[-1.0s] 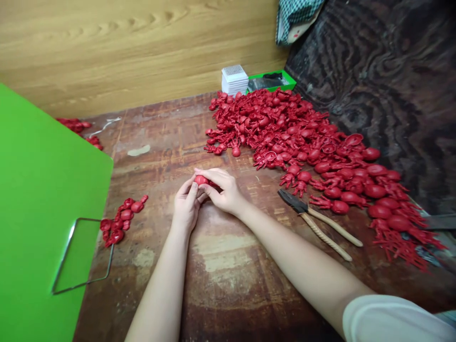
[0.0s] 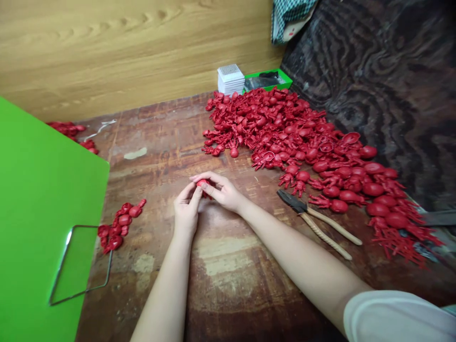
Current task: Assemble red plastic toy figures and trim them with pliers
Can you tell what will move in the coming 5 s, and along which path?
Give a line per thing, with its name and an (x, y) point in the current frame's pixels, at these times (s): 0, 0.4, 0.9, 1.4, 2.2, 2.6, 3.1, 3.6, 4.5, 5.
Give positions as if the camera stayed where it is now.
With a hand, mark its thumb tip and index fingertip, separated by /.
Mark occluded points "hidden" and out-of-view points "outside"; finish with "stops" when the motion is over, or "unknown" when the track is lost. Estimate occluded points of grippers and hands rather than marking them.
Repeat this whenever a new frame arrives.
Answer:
red plastic toy figure: (204, 185) (198, 181) (190, 184) (206, 196) outside outside outside outside outside outside
pliers with tan handles: (309, 213) (309, 213) (291, 198) (292, 209) (313, 263) outside outside outside outside outside
left hand: (202, 187)/(201, 180) (197, 185)/(197, 185) (186, 175)/(189, 174) (199, 203)/(194, 180) outside outside outside unknown
right hand: (199, 186)/(192, 184) (194, 184)/(188, 182) (300, 200)/(288, 195) (308, 212)/(301, 210) (315, 280)/(316, 272) unknown

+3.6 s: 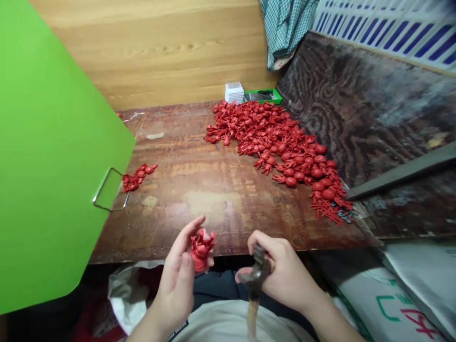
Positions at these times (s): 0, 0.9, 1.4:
red plastic toy figure: (201, 250) (218, 265) (216, 260)
pliers with tan handles: (256, 278) (241, 299) (239, 296)
left hand: (185, 250)/(201, 220) (200, 287)/(226, 250) (209, 275)/(225, 254)
right hand: (234, 273)/(256, 261) (246, 283)/(256, 298) (252, 287)/(257, 291)

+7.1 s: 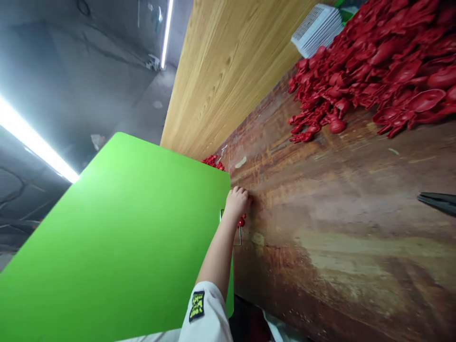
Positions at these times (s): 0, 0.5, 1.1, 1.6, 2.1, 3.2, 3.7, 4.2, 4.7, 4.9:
red toy figure half shell: hidden (280, 155) (269, 155) (270, 151) (281, 147) (293, 144) (295, 144) stops
red toy figure half with limbs: hidden hidden hidden (314, 129) (320, 134) (300, 142) (301, 144) (304, 141) (301, 140) (300, 139)
left hand: (255, 194)/(251, 187) (278, 152)/(285, 151) (263, 148)/(269, 144) (262, 148)/(273, 145) (277, 146)/(282, 142) (297, 147)/(291, 141) (293, 146)/(293, 138) (295, 147)/(293, 137) stops

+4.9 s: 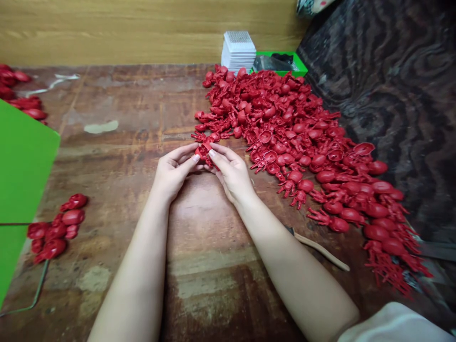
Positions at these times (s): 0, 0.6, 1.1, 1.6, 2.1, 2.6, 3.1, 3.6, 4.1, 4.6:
left hand: (204, 158)/(200, 146) (203, 158)/(198, 145) (204, 158)/(201, 146) (205, 159)/(202, 147) (200, 157)/(197, 146) (200, 158)/(198, 148) (199, 159)/(198, 150) (190, 146)/(195, 145) (206, 161)/(195, 150) (213, 169)/(199, 162)
right hand: (209, 151)/(209, 145) (204, 154)/(206, 148) (204, 156)/(205, 149) (205, 156)/(205, 150) (199, 162)/(203, 148) (199, 161)/(198, 147) (200, 163)/(198, 149) (199, 163)/(196, 153) (205, 151)/(204, 148) (210, 146)/(208, 149)

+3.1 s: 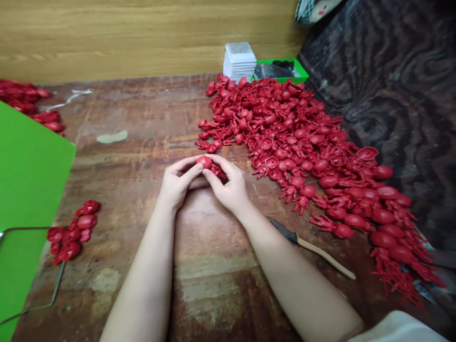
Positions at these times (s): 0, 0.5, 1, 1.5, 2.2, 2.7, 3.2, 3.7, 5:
red toy figure half shell: (209, 166) (202, 165) (210, 163) (210, 162) (219, 162) (214, 163) (209, 170) (205, 167) (183, 166)
red toy figure half with limbs: (210, 166) (204, 165) (213, 162) (211, 160) (222, 160) (215, 161) (210, 170) (207, 166) (184, 166)
left hand: (202, 167)/(201, 158) (193, 155)/(199, 153) (208, 170)/(198, 159) (216, 177)/(203, 169) (218, 171)/(212, 164) (218, 175)/(212, 170) (185, 154)/(200, 159) (223, 164)/(213, 179) (178, 151)/(186, 151)
right hand: (203, 171)/(201, 158) (202, 171)/(200, 161) (208, 160)/(207, 156) (213, 155)/(211, 156) (214, 158)/(212, 160) (214, 158)/(207, 162) (210, 160)/(198, 171) (206, 165)/(201, 176) unknown

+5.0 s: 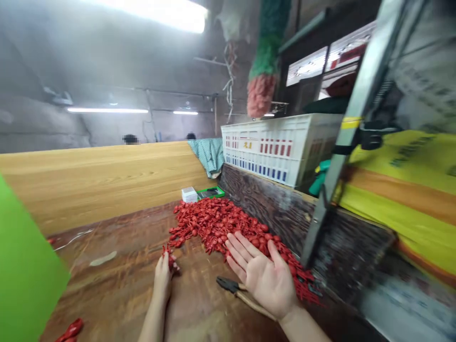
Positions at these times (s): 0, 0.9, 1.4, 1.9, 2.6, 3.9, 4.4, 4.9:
pliers with tan handles: (241, 293) (244, 294) (261, 310) outside outside hidden hidden (266, 325)
red toy figure half shell: (170, 258) outside hidden hidden hidden hidden hidden hidden
red toy figure half with limbs: (171, 258) outside hidden hidden hidden hidden hidden hidden
left hand: (168, 249)/(172, 248) outside unknown
right hand: (265, 237)/(237, 233) (254, 299)/(258, 300) (271, 319)/(274, 335) unknown

